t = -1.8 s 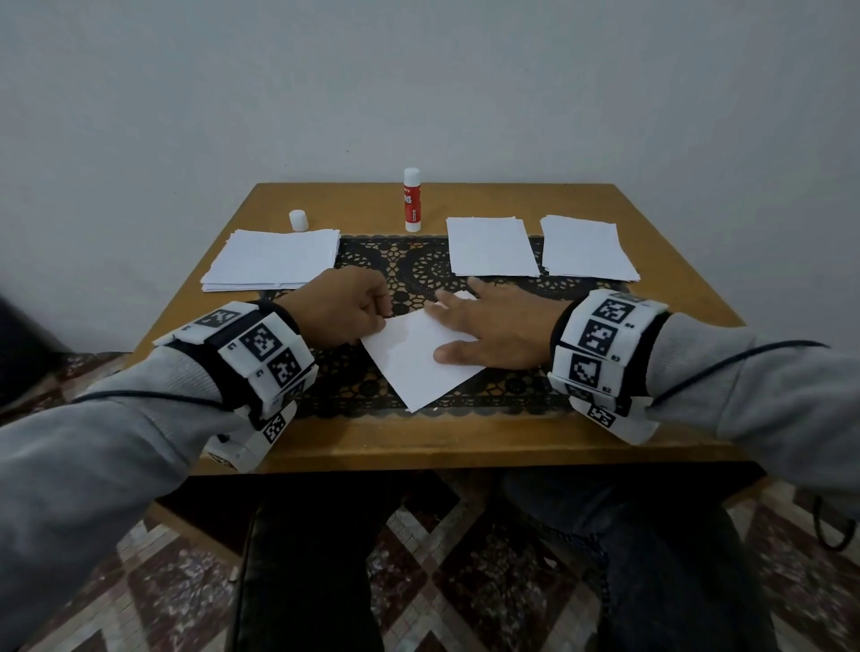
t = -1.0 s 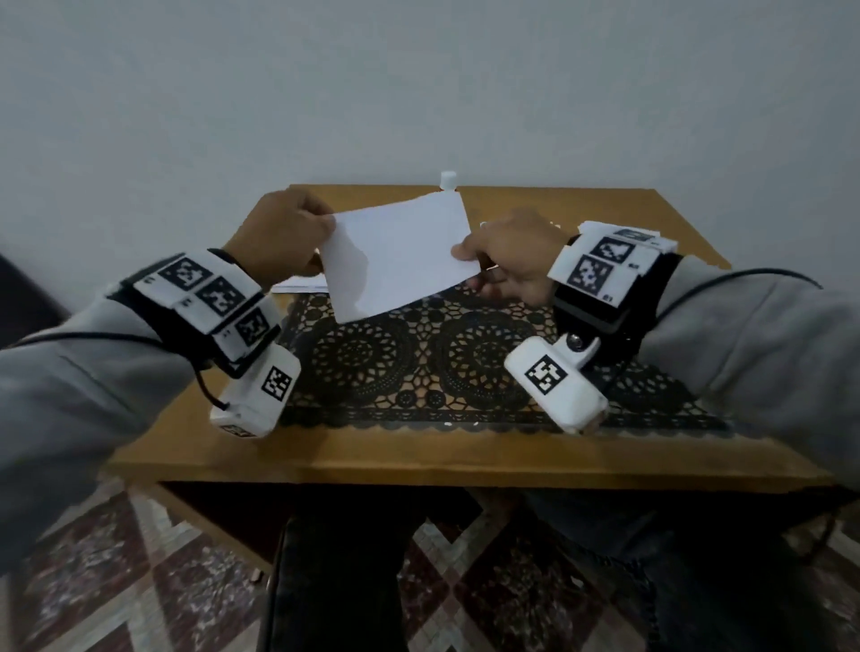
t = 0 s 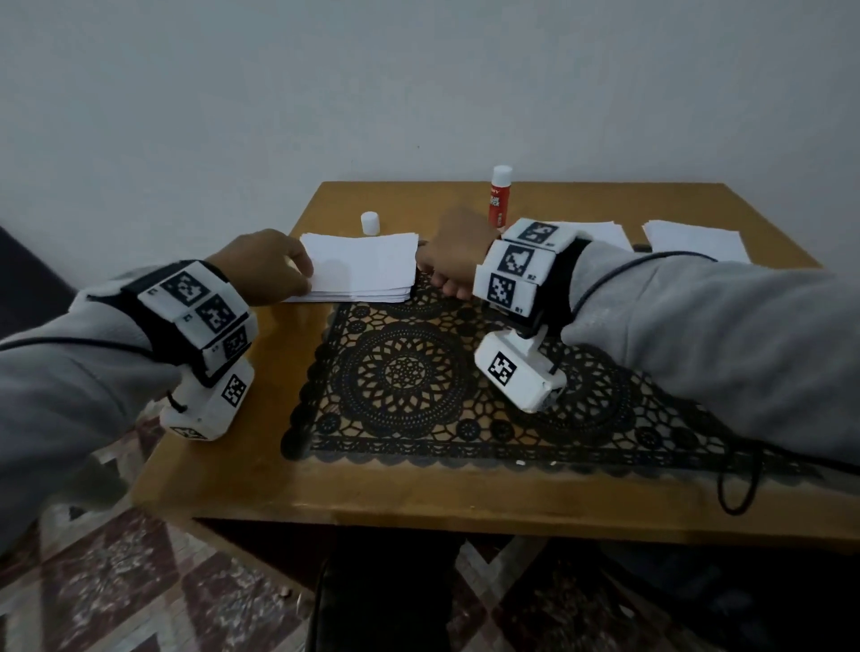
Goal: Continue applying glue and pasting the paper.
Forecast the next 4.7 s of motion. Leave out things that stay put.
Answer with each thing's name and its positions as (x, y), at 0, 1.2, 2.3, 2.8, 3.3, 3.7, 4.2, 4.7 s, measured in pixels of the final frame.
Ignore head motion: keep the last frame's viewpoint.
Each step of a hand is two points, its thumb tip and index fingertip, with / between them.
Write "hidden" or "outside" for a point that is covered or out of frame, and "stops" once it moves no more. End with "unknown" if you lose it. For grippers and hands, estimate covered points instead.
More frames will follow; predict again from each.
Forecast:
white paper sheet: (601, 234) (601, 234) (622, 257) (619, 256) (615, 248) (601, 215) (518, 357) (523, 355)
left hand: (307, 283)/(312, 273) (591, 270)/(584, 276) (593, 262)/(580, 260) (581, 252)/(583, 250) (574, 236)/(589, 231) (520, 202)/(516, 202) (426, 327)/(469, 345) (481, 368)/(488, 349)
right hand: (424, 264)/(428, 271) (659, 248)/(668, 262) (631, 280)/(658, 283) (633, 273)/(661, 280) (631, 286)/(623, 270) (631, 286)/(625, 275) (640, 279)/(627, 275) (530, 223)/(543, 209)

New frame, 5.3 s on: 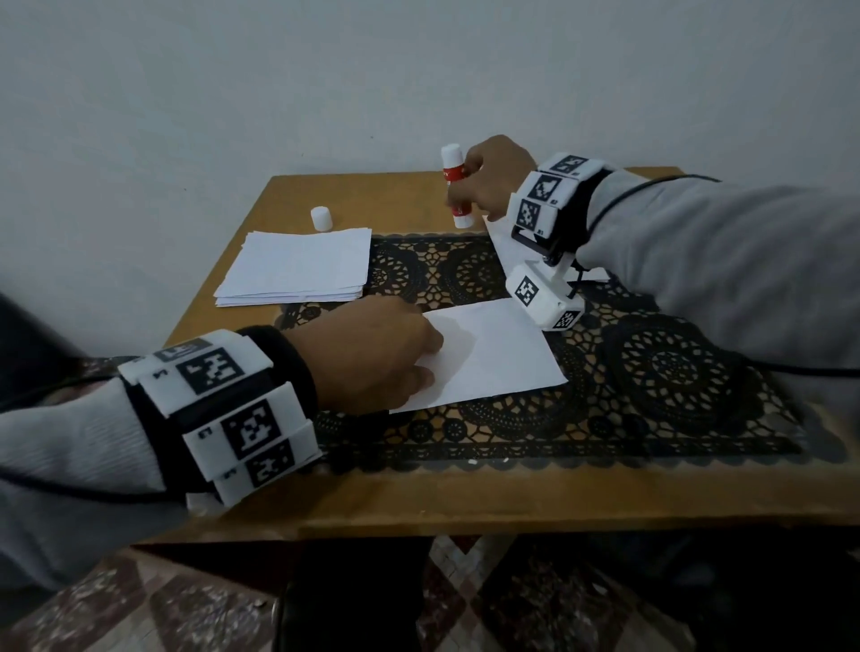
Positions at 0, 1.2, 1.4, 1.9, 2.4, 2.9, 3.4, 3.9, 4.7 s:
white paper sheet: (473, 351) (463, 356) (468, 354) (476, 353) (466, 354) (467, 353) (466, 352) (468, 353) (503, 375)
red and white glue stick: (457, 185) (409, 284) (431, 281) (506, 276) (533, 273) (529, 290) (558, 330) (574, 353) (607, 312)
left hand: (436, 369)/(432, 358) (478, 419)/(441, 345) (481, 419)/(441, 351) (445, 379)/(460, 336) (448, 375)/(493, 309) (447, 375)/(494, 308) (448, 372)/(493, 306) (442, 380)/(464, 291) (473, 358)/(498, 316)
right hand: (443, 203)/(459, 194) (389, 284)/(408, 276) (411, 281)/(430, 276) (481, 271)/(501, 263) (513, 252)/(525, 262) (507, 283)/(526, 285) (528, 324)/(560, 326) (541, 337)/(570, 345) (573, 292)/(608, 311)

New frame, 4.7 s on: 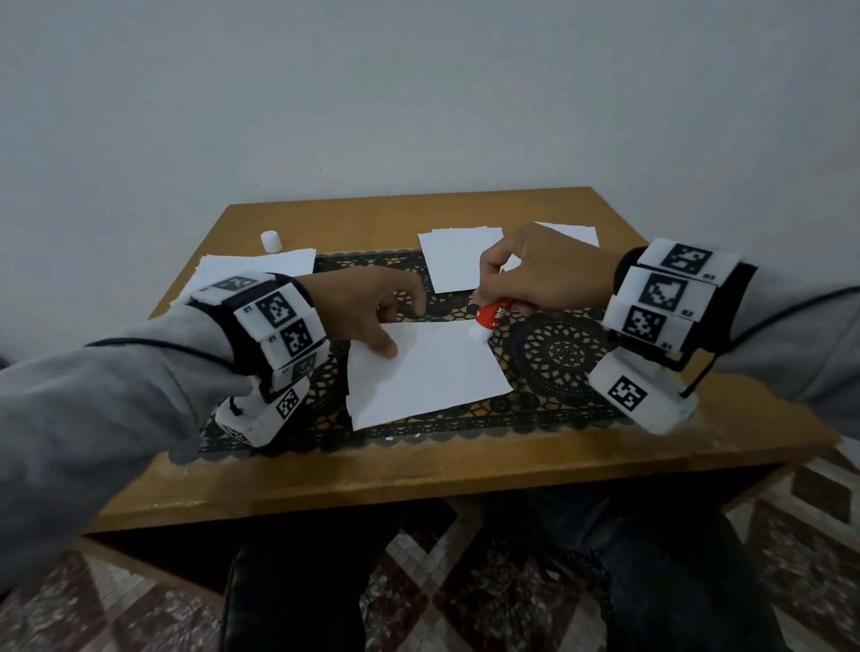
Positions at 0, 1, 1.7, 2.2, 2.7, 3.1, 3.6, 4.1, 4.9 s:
white paper sheet: (425, 368) (396, 355) (387, 355) (385, 358) (381, 346) (390, 354) (392, 368) stops
red and white glue stick: (494, 308) (438, 291) (434, 299) (419, 349) (414, 372) (458, 335) (439, 310) (448, 300) (444, 333)
left hand: (396, 354)/(419, 319) (387, 355)/(396, 337) (394, 353)/(423, 314) (395, 351)/(421, 316) (414, 296)/(432, 289) (350, 336)/(376, 338) (369, 367)/(401, 336) stops
right hand: (469, 293)/(497, 307) (428, 283)/(441, 286) (423, 294)/(440, 294) (398, 345)/(418, 342) (392, 375)/(413, 369) (433, 329)/(455, 336) (427, 309)/(444, 310) (435, 290)/(457, 297) (431, 334)/(452, 333)

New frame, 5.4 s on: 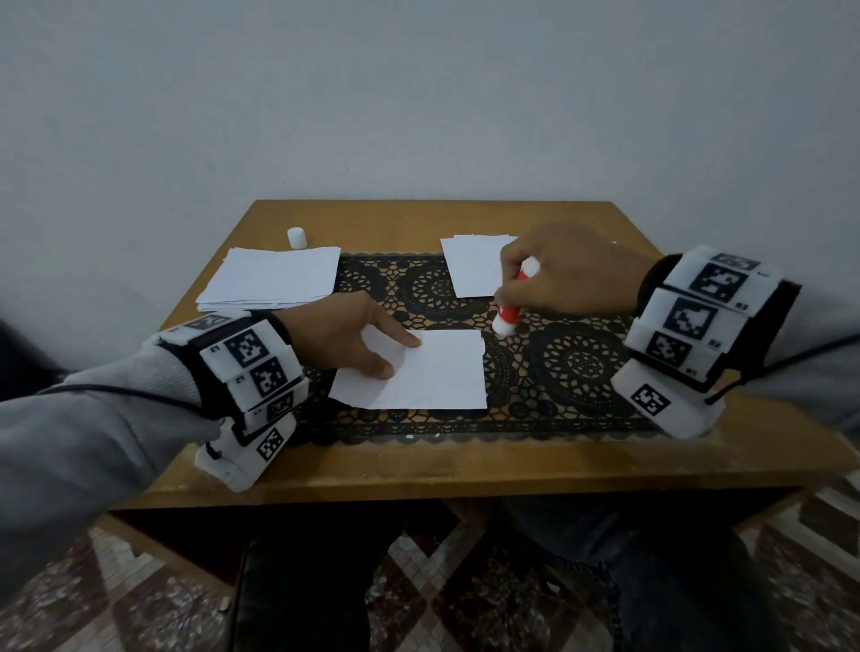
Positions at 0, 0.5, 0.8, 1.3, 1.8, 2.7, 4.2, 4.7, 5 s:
white paper sheet: (413, 368) (413, 364) (409, 357) (389, 347) (409, 372) stops
white paper sheet: (581, 261) (581, 261) (581, 261) (581, 261) (581, 261) (581, 261) (562, 261) stops
red and white glue stick: (516, 296) (547, 208) (458, 204) (405, 217) stops
left hand: (394, 367)/(419, 336) (398, 371)/(423, 338) (401, 372)/(425, 337) (405, 368)/(424, 322) (386, 332)/(403, 313) (380, 319)/(397, 315) stops
right hand: (490, 295)/(510, 300) (534, 217)/(546, 221) (448, 215)/(461, 199) (400, 235)/(417, 213) (514, 240)/(515, 228) (549, 287)/(557, 277) (576, 280)/(584, 282) (579, 270)/(578, 277) (582, 263)/(592, 272)

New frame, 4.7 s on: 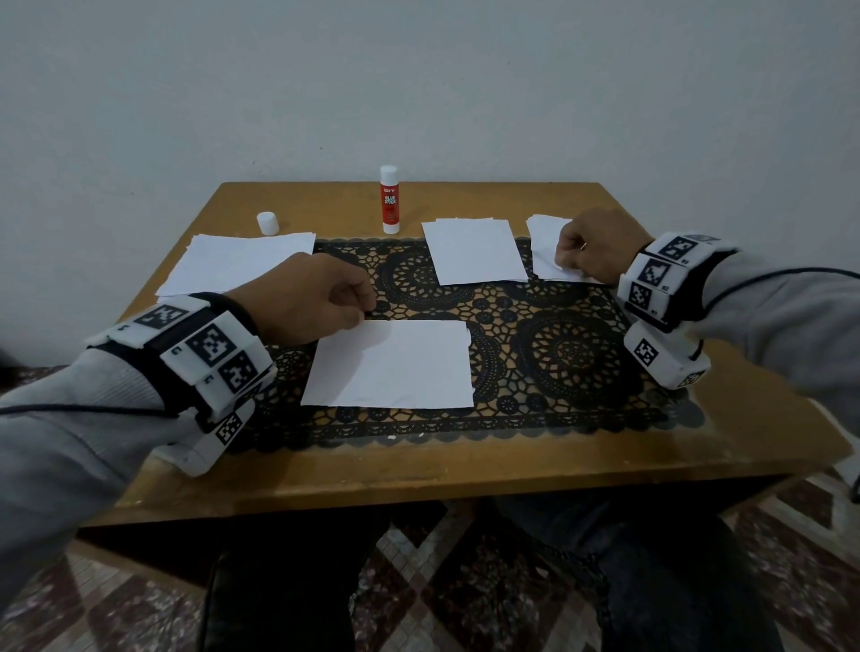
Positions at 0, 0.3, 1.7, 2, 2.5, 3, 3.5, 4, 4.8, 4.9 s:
white paper sheet: (554, 246) (555, 246) (399, 281) (380, 315) (384, 355) (387, 363) (385, 365) stops
left hand: (360, 315)/(376, 309) (360, 313)/(375, 308) (344, 272)/(349, 281) (321, 279)/(310, 314) (329, 336)/(294, 351) (333, 342)/(296, 349) (336, 345)/(302, 352) (360, 331)/(351, 293) (357, 403)/(374, 326) (355, 402)/(373, 326)
right hand: (568, 255)/(566, 261) (571, 247)/(581, 256) (472, 263)/(483, 262) (451, 304)/(463, 312) (450, 334)/(470, 340) (449, 336)/(466, 340) (449, 339)/(467, 344) (418, 340)/(446, 324) (389, 427)/(410, 336) (409, 402)/(433, 321)

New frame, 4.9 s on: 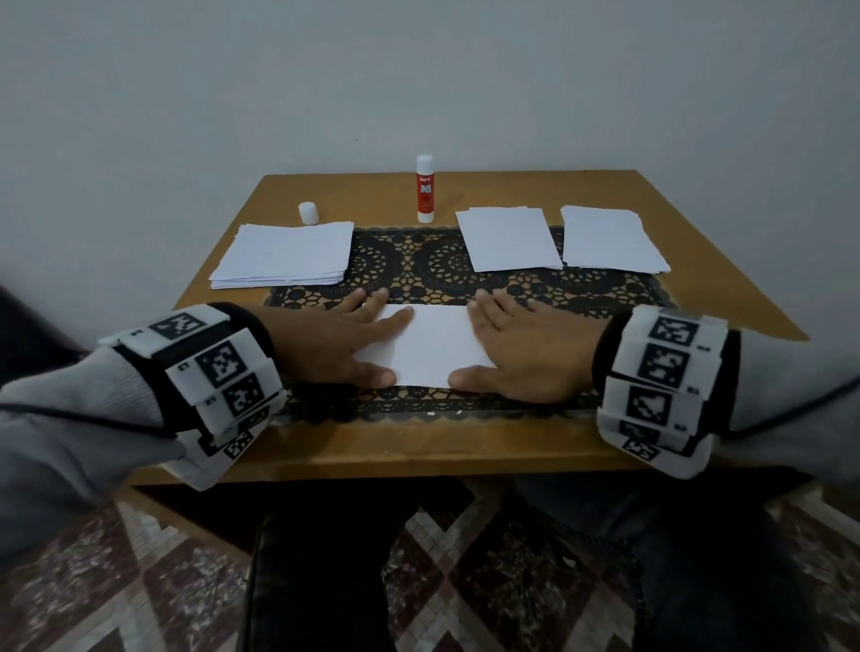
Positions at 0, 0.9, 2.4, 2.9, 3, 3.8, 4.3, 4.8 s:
white paper sheet: (425, 345) (441, 347) (421, 346) (431, 342) (430, 343) (406, 274) (316, 231) (290, 252)
left hand: (395, 381)/(411, 310) (419, 366)/(410, 303) (397, 351)/(407, 289) (405, 333)/(404, 288) (398, 327)/(398, 282) (326, 241)/(344, 243) (259, 247)/(248, 228) (244, 258)/(238, 257)
right hand: (447, 381)/(469, 305) (477, 365)/(477, 307) (432, 369)/(436, 303) (461, 353)/(488, 318) (460, 344)/(494, 324) (464, 277)/(488, 284) (377, 233)/(384, 236) (351, 253)/(355, 257)

